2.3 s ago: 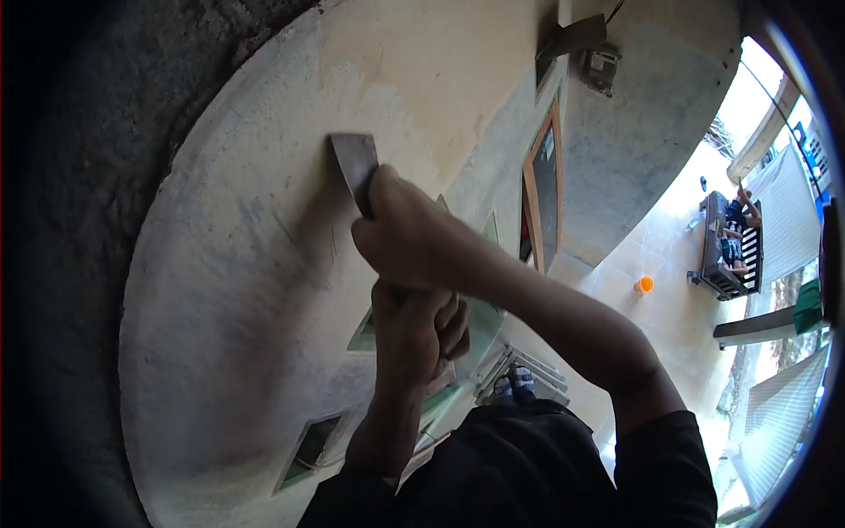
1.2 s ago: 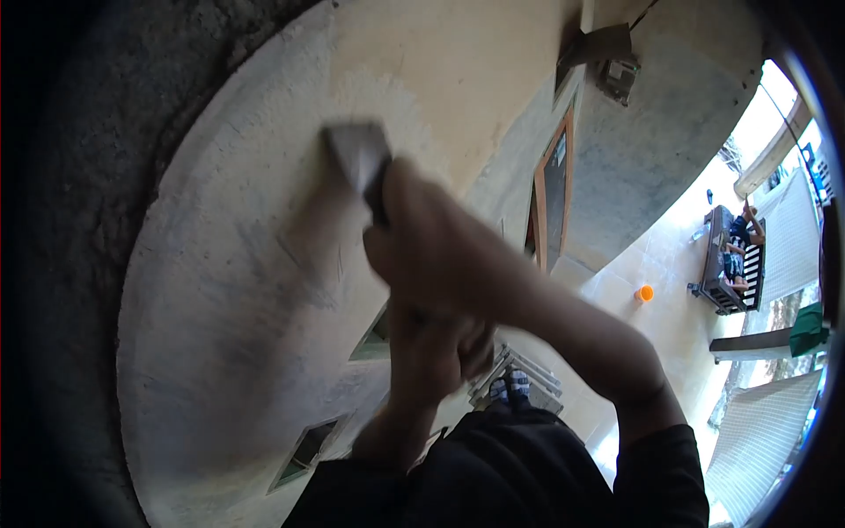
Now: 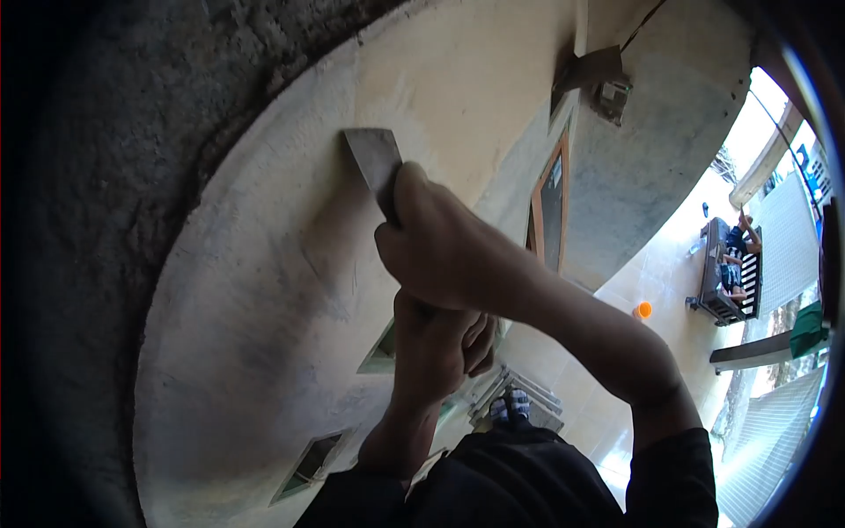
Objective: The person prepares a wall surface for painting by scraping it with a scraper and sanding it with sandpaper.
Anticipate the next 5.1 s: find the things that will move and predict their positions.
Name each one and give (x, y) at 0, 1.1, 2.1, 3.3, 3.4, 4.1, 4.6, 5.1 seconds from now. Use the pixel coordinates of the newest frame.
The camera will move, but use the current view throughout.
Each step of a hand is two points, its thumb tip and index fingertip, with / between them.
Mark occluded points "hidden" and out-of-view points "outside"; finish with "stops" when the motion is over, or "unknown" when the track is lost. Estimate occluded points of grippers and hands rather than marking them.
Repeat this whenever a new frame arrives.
metal paint scraper with black and red handle: (384, 182) (368, 155) (365, 192) (365, 189) (366, 104) (367, 62) (488, 360) (460, 347)
left hand: (485, 277)/(474, 319) (491, 269)/(493, 293) (482, 241)/(487, 234) (490, 264)/(491, 316) (484, 223)/(480, 279) (489, 195)/(473, 247) (490, 414)/(487, 411) (475, 417)/(472, 405)
right hand: (391, 220)/(407, 212) (396, 216)/(414, 216) (387, 225)/(401, 204) (395, 232)/(412, 217) (384, 188)/(407, 173) (380, 123)/(408, 113) (471, 370)/(479, 359) (442, 370)/(450, 353)

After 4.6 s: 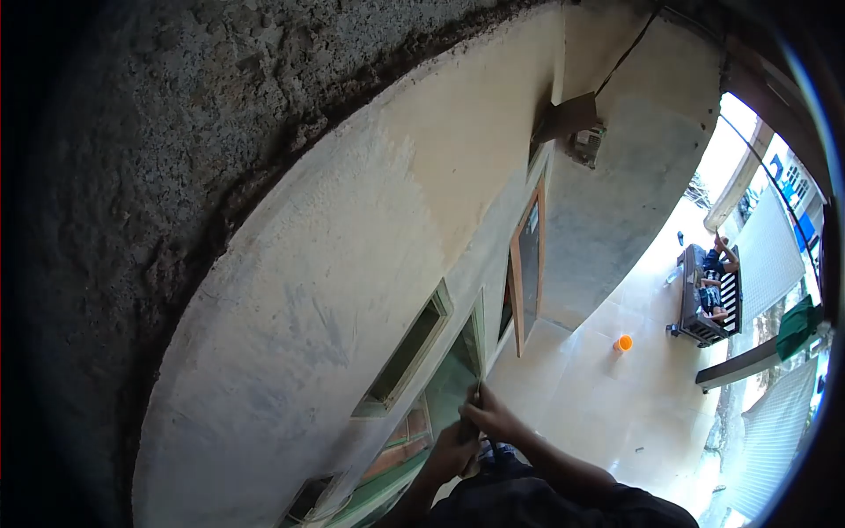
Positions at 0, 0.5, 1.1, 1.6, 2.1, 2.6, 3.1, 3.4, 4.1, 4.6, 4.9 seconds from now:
metal paint scraper with black and red handle: (475, 396) (449, 385) (359, 232) (360, 212) (357, 205) (365, 197) (367, 156) (372, 156) (375, 194) (376, 219) (380, 226)
left hand: (480, 446)/(477, 444) (466, 448)/(463, 438) (436, 340)/(450, 322) (450, 327)/(452, 311) (446, 291)/(453, 315) (473, 290)/(473, 336) (461, 270)/(462, 274) (465, 268)/(466, 298) (458, 280)/(467, 305) (464, 270)/(472, 289) (462, 256)/(470, 292)
right hand: (459, 406)/(467, 396) (433, 406)/(440, 391) (367, 292)/(388, 277) (371, 282)/(385, 261) (379, 257)/(405, 263) (397, 257)/(412, 238) (382, 230)/(403, 216) (381, 221)/(398, 206) (394, 239)/(412, 223) (399, 264)/(416, 255) (404, 274)/(417, 264)

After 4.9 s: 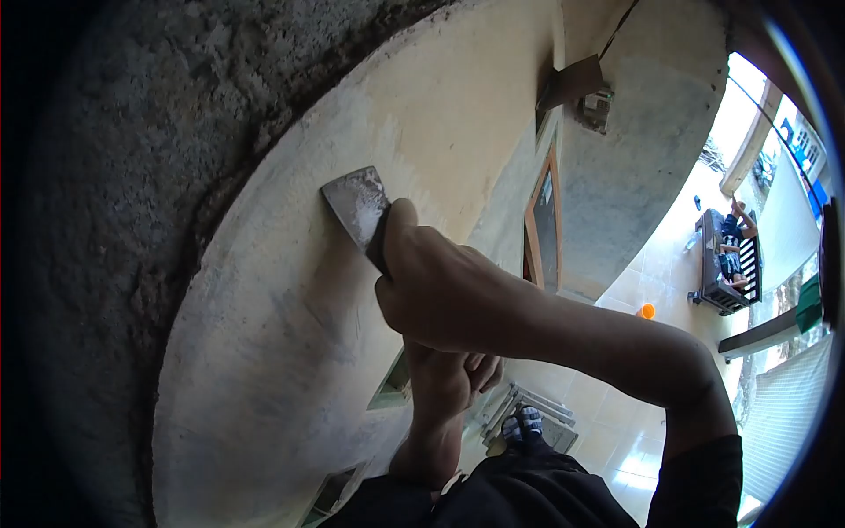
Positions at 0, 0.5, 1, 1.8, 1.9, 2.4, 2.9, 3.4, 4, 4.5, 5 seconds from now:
metal paint scraper with black and red handle: (372, 227) (384, 198) (378, 178) (376, 185) (373, 195) (370, 163) (373, 160) (477, 365) (465, 343) (452, 286) (452, 287)
left hand: (465, 254)/(477, 292) (486, 292)/(488, 330) (469, 266)/(485, 274) (480, 266)/(489, 281) (477, 274)/(486, 302) (466, 265)/(480, 275) (461, 243)/(475, 288) (502, 392)/(500, 400) (490, 351)/(501, 350) (462, 282)/(487, 280) (468, 276)/(488, 287)
right hand: (405, 275)/(418, 263) (407, 270)/(420, 256) (397, 236)/(406, 227) (405, 238)/(416, 223) (407, 252)/(417, 237) (403, 214)/(416, 204) (404, 210)/(419, 196) (470, 393)/(477, 365) (499, 379)/(506, 348) (489, 330)/(489, 304) (495, 325)/(495, 299)

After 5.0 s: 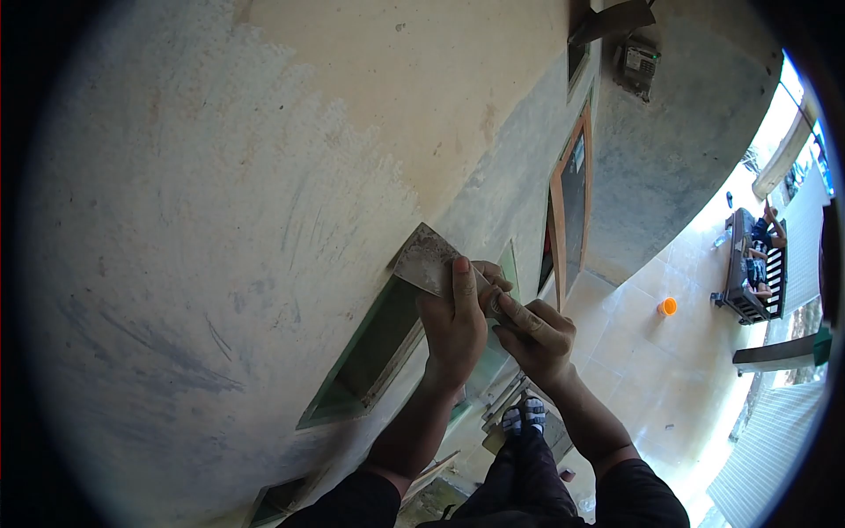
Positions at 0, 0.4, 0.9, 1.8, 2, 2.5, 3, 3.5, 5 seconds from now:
metal paint scraper with black and red handle: (438, 271) (436, 271) (394, 249) (385, 254) (367, 255) (348, 260) (308, 277) (241, 184) (259, 272)
left hand: (462, 258)/(493, 277) (457, 252)/(484, 274) (422, 229)/(455, 257) (415, 235)/(462, 280) (392, 229)/(448, 280) (375, 226)/(426, 284) (331, 237)/(401, 290) (271, 130)/(325, 227) (286, 234)/(348, 318)
right hand: (500, 331)/(503, 295) (497, 331)/(500, 299) (480, 325)/(473, 287) (479, 357)/(471, 313) (466, 352)/(454, 307) (474, 370)/(448, 323) (472, 393)/(439, 335) (409, 357)/(362, 272) (415, 419)/(384, 362)

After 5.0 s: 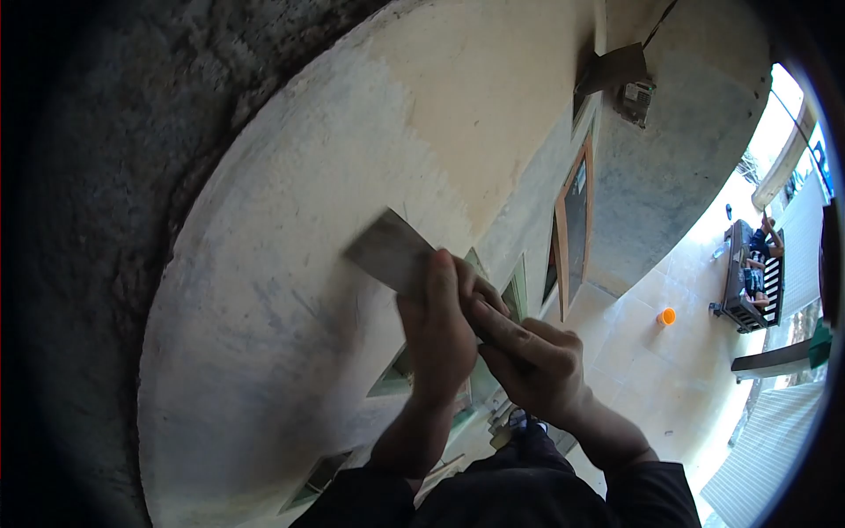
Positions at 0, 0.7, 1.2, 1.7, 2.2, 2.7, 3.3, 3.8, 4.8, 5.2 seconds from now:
metal paint scraper with black and red handle: (411, 265) (451, 218) (453, 231) (399, 132) (410, 162) (399, 132) (477, 339) (434, 427) (272, 515) (277, 509)
left hand: (440, 247)/(463, 287) (484, 203)/(498, 240) (480, 211)/(497, 251) (448, 121)/(469, 162) (445, 141)/(475, 191) (444, 116)/(478, 182) (493, 339)/(501, 352) (465, 425)/(463, 417) (251, 521)/(243, 505) (271, 496)/(251, 499)
right hand: (482, 348)/(480, 306) (520, 297)/(516, 253) (518, 296)/(513, 258) (502, 235)/(494, 172) (501, 258)/(491, 202) (507, 242)/(497, 176) (512, 388)/(511, 358) (466, 460)/(469, 412) (445, 489)/(429, 468) (470, 467)/(457, 444)

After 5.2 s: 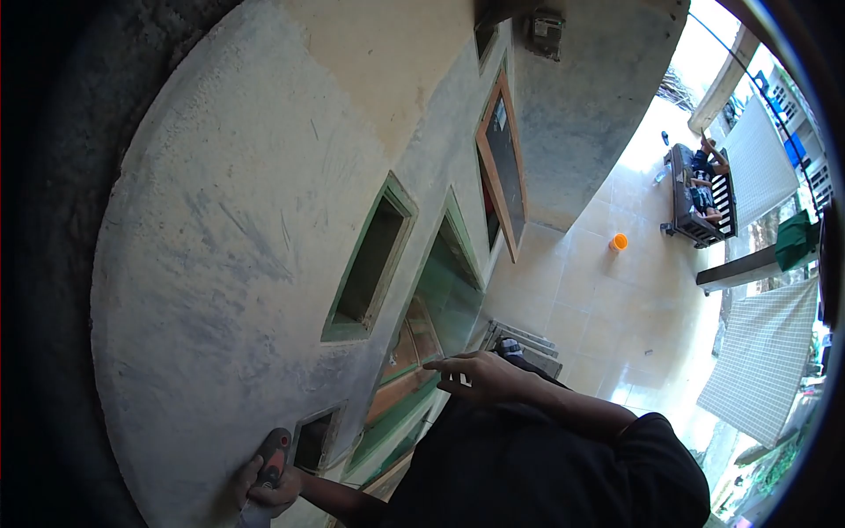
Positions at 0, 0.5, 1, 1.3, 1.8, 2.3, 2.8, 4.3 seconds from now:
metal paint scraper with black and red handle: (267, 480) (268, 475) (388, 295) (416, 218) (404, 196) (396, 187) (400, 187) (389, 167)
left hand: (257, 466)/(240, 476) (258, 483)/(251, 470) (427, 285)/(425, 284) (426, 207)/(447, 213) (415, 184)/(437, 194) (410, 173)/(433, 186) (411, 171)/(434, 185) (399, 149)/(429, 164)
right hand: (445, 388)/(425, 366) (416, 404)/(392, 378) (440, 340)/(424, 286) (456, 258)/(447, 228) (444, 228)/(435, 202) (440, 222)/(428, 196) (444, 225)/(431, 199) (441, 210)/(427, 181)

